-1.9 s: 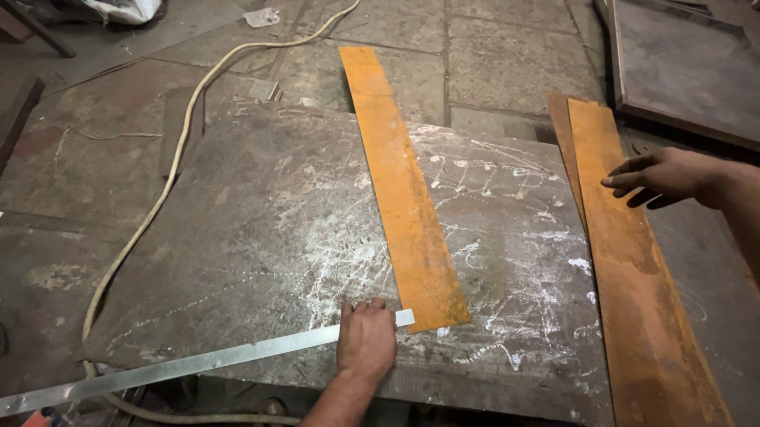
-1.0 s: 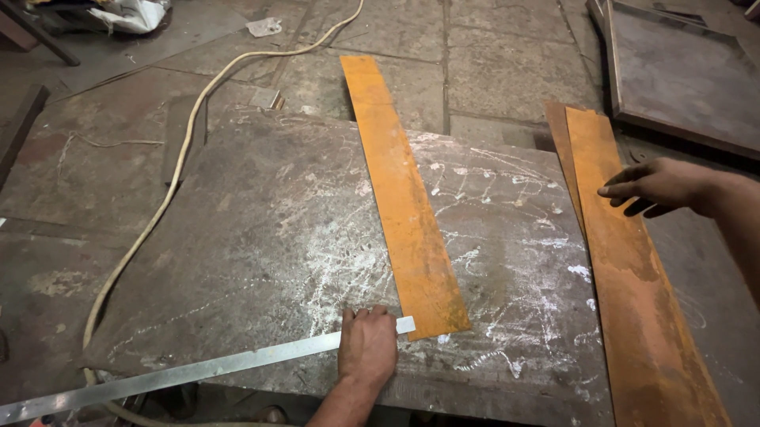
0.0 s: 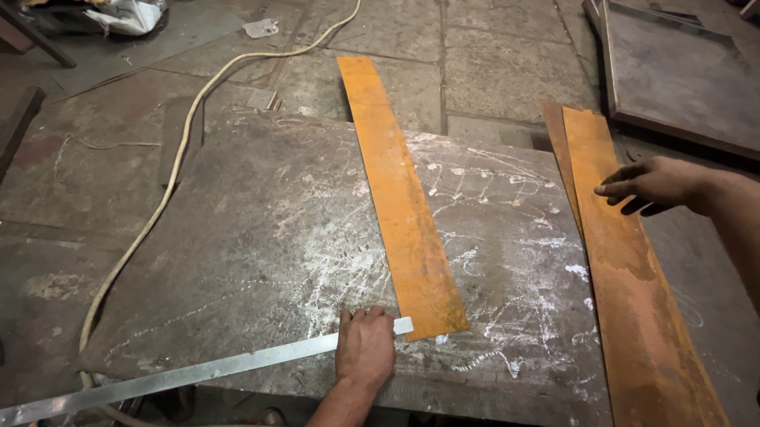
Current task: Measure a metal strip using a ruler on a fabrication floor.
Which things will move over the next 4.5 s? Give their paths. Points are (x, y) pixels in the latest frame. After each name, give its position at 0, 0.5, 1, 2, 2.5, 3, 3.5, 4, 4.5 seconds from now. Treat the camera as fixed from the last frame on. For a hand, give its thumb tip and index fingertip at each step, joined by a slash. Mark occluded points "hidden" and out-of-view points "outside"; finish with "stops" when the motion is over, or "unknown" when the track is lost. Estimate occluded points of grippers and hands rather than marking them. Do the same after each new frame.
small orange metal marking piece: hidden hidden hidden hidden hidden hidden hidden (611, 25) (679, 122)
right hand: (598, 189)/(609, 188) (598, 187)/(609, 186) (579, 150)/(581, 159) (505, 48)/(469, 86) (471, 54)/(435, 97) (503, 54)/(471, 91) (572, 55)/(537, 94) (634, 45)/(583, 88) (693, 116)/(663, 117)

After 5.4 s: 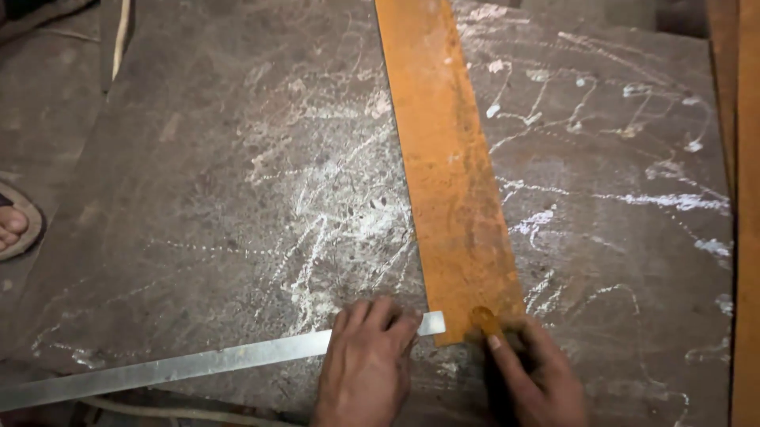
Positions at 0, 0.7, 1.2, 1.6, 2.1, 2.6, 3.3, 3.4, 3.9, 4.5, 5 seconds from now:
long steel ruler: (214, 362) (205, 377) (202, 378) (208, 376) (213, 377) (211, 374) (208, 377) (209, 376) (195, 379) (254, 370) (260, 366)
small orange metal marking piece: (488, 325) (495, 356) (473, 344) (477, 328) (460, 331) (448, 330) (450, 331) (449, 332) (497, 312) (515, 302) (514, 298)
left hand: (403, 345)/(415, 319) (398, 358)/(416, 343) (400, 370)/(416, 338) (405, 368)/(415, 332) (400, 376)/(417, 334) (396, 375)/(412, 341) (402, 376)/(401, 364) (401, 376)/(398, 366) (392, 366)/(406, 340) (414, 360)/(424, 331) (402, 359)/(405, 336)
right hand: (493, 341)/(489, 325) (481, 367)/(498, 339) (476, 344)/(481, 327) (473, 335)/(472, 315) (468, 338)/(479, 344) (451, 340)/(469, 349) (456, 341)/(471, 349) (454, 340)/(469, 348) (486, 343)/(489, 335) (478, 326)/(492, 309) (471, 329)/(492, 309)

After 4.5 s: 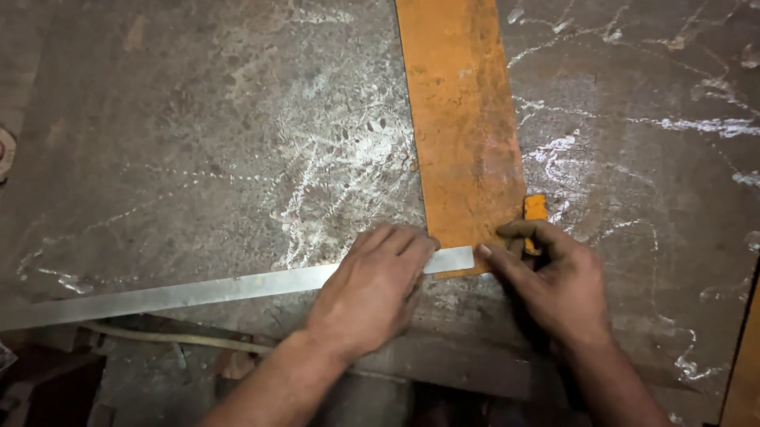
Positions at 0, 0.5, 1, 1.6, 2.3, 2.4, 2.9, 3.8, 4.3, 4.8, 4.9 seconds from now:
long steel ruler: (237, 288) (246, 285) (246, 282) (249, 281) (252, 278) (248, 281) (251, 284) (236, 282) (236, 280) (240, 287) (237, 290)
small orange metal marking piece: (534, 221) (535, 216) (535, 215) (536, 215) (537, 213) (531, 217) (496, 251) (500, 246) (489, 248) (544, 257) (535, 263)
left hand: (416, 282)/(428, 251) (403, 281)/(407, 258) (401, 289)/(405, 263) (404, 282)/(409, 253) (459, 318)/(450, 273) (456, 316)/(447, 278) (455, 321)/(433, 291) (453, 318)/(440, 295) (449, 314)/(435, 297) (421, 302)/(441, 274) (407, 302)/(429, 274)
right hand: (488, 249)/(505, 232) (479, 252)/(504, 232) (482, 250)/(505, 229) (484, 250)/(505, 229) (486, 247)/(508, 227) (496, 245)/(508, 232) (502, 267)/(510, 265) (505, 267)/(510, 261) (493, 269)/(506, 275) (547, 276)/(550, 263) (540, 277)/(539, 270)

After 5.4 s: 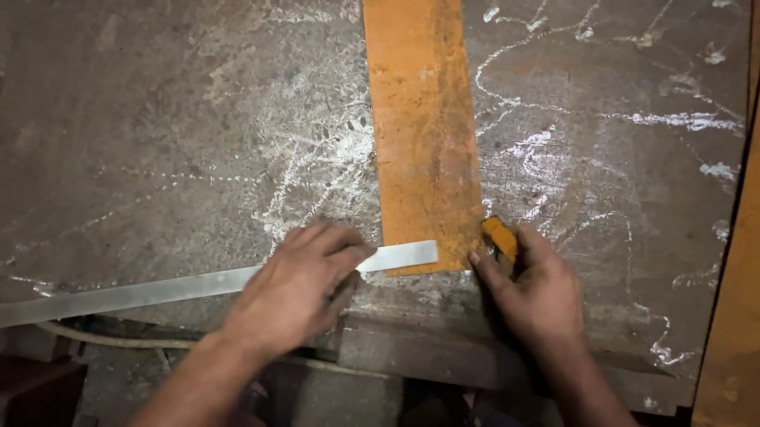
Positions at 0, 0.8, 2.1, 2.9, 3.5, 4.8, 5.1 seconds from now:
long steel ruler: (211, 283) (236, 274) (235, 275) (234, 278) (230, 271) (188, 286) (187, 288)
small orange metal marking piece: (500, 238) (503, 232) (497, 245) (470, 257) (472, 255) (509, 262) (517, 265)
left hand: (350, 286)/(366, 252) (351, 283)/(360, 253) (426, 323)/(425, 275) (421, 313)/(420, 294) (421, 307)/(419, 281) (383, 298)/(392, 283) (334, 296)/(343, 269)
right hand: (475, 253)/(503, 232) (470, 252)/(499, 235) (502, 252)/(508, 257) (475, 270)/(483, 278) (473, 277)/(484, 283) (508, 269)/(515, 260) (492, 269)/(511, 256)

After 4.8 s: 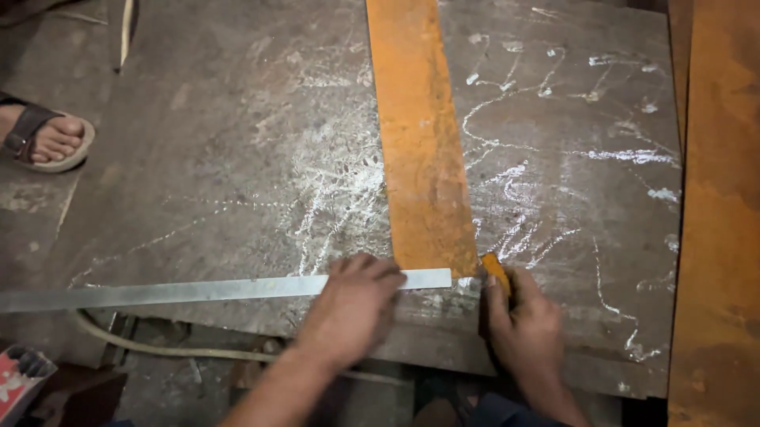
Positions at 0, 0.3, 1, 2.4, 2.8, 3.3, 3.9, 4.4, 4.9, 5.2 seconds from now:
long steel ruler: (232, 289) (232, 290) (275, 282) (291, 289) (286, 288) (224, 279) (214, 273) stops
small orange metal marking piece: (495, 273) (503, 276) (495, 268) (514, 261) (513, 260) (469, 246) (429, 232) stops
left hand: (390, 302)/(397, 291) (349, 301)/(356, 278) (371, 291)/(374, 273) (376, 299)/(372, 283) (374, 296)/(373, 279) (325, 282)/(326, 247) (340, 277)/(346, 251) (335, 277)/(338, 257) stops
right hand: (495, 278)/(501, 272) (482, 280)/(498, 270) (469, 273)/(480, 271) (498, 275)/(475, 277) (496, 275)/(475, 276) (450, 255)/(459, 246) (399, 250)/(424, 237) stops

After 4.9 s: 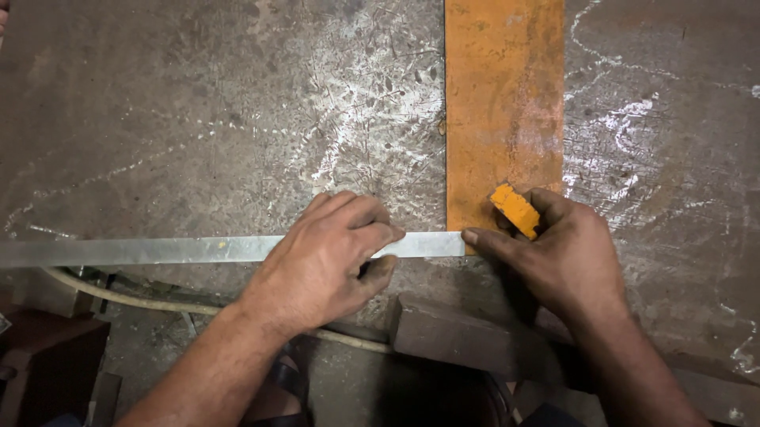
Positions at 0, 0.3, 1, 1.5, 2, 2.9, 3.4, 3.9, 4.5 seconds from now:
long steel ruler: (221, 249) (221, 250) (220, 252) (214, 250) (210, 249) (179, 256) (183, 253) (198, 261) (257, 246)
small orange metal marking piece: (514, 210) (514, 210) (511, 210) (510, 212) (472, 235) (478, 238) (464, 267) (554, 237) (543, 224)
left hand: (390, 268)/(395, 241) (390, 270)/(396, 242) (383, 268)/(436, 241) (373, 288)/(402, 258) (381, 296)/(382, 276) (381, 303)/(401, 259) (381, 296)/(389, 264) (369, 281)/(393, 234) (412, 269)/(422, 235)
right hand: (468, 237)/(511, 208) (469, 237)/(508, 214) (468, 236)/(505, 209) (515, 224)/(515, 225) (473, 254)/(490, 271) (482, 255)/(496, 269) (473, 258)/(486, 273) (551, 250)/(549, 254) (510, 234)/(537, 226)

